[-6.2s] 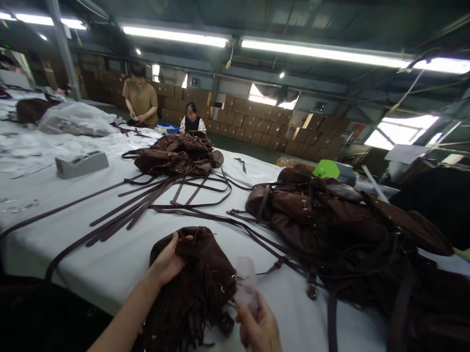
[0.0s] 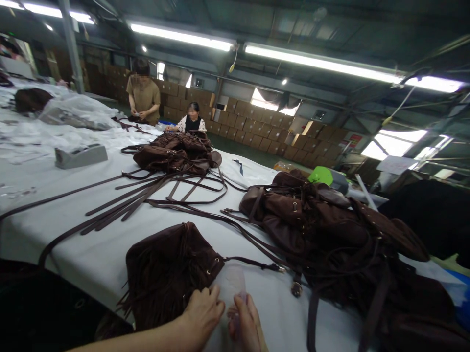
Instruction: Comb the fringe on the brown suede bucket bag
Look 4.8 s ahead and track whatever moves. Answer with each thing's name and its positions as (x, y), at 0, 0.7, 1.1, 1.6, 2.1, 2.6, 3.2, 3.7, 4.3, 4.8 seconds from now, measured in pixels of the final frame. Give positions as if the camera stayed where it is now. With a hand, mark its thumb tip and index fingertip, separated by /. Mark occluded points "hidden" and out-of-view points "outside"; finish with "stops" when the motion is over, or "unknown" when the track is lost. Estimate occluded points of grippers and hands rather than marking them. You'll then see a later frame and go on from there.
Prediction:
brown suede fringed bucket bag: (173, 274) (169, 271) (165, 269) (170, 272) (171, 267) (173, 262) (174, 267) (174, 268) (164, 272) (169, 272)
translucent white plastic comb: (235, 288) (198, 270) (221, 267) (219, 294) (263, 313) (246, 302) (242, 303) (239, 265) (206, 269) (203, 305)
left hand: (205, 328)/(217, 309) (216, 251)/(221, 257) (198, 264)/(202, 234) (226, 269)/(227, 273) unknown
right hand: (236, 290)/(235, 298) (202, 274)/(203, 259) (224, 250)/(208, 256) (227, 290)/(216, 285) (267, 312)/(261, 299) (253, 308)/(254, 300) (244, 303)/(247, 296) (236, 276)/(246, 255) (213, 258)/(202, 276) (214, 308)/(208, 296)

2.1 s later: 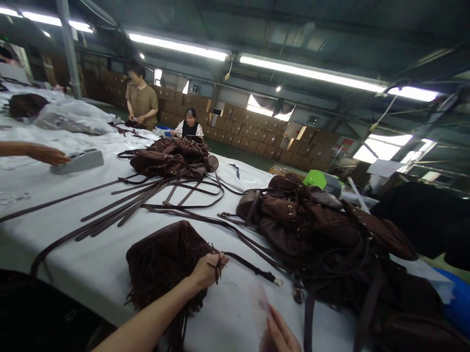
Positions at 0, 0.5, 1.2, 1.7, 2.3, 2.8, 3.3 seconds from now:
translucent white plastic comb: (260, 308) (245, 299) (240, 300) (237, 262) (205, 267) (202, 302) (220, 292)
right hand: (264, 305)/(259, 294) (251, 304)/(252, 296) (242, 299)/(245, 293) (234, 272)/(243, 253) (211, 256)/(201, 274) (213, 303)/(207, 293) (225, 295)/(220, 281)

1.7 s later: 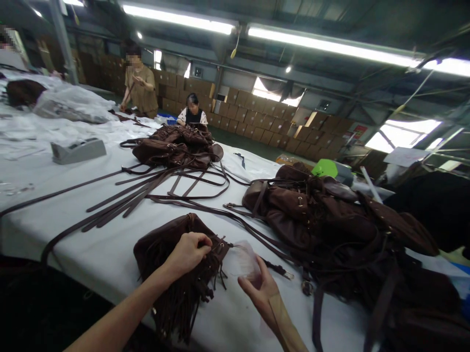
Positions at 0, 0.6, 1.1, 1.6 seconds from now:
brown suede fringed bucket bag: (178, 266) (169, 270) (174, 269) (173, 269)
translucent white plastic comb: (245, 262) (211, 267) (209, 305) (228, 294)
left hand: (210, 246)/(213, 248) (200, 283)/(202, 245) (207, 252)/(210, 259) (209, 256)/(212, 256)
right hand: (243, 273)/(252, 252) (218, 256)/(207, 274) (221, 309)/(214, 294) (234, 299)/(227, 280)

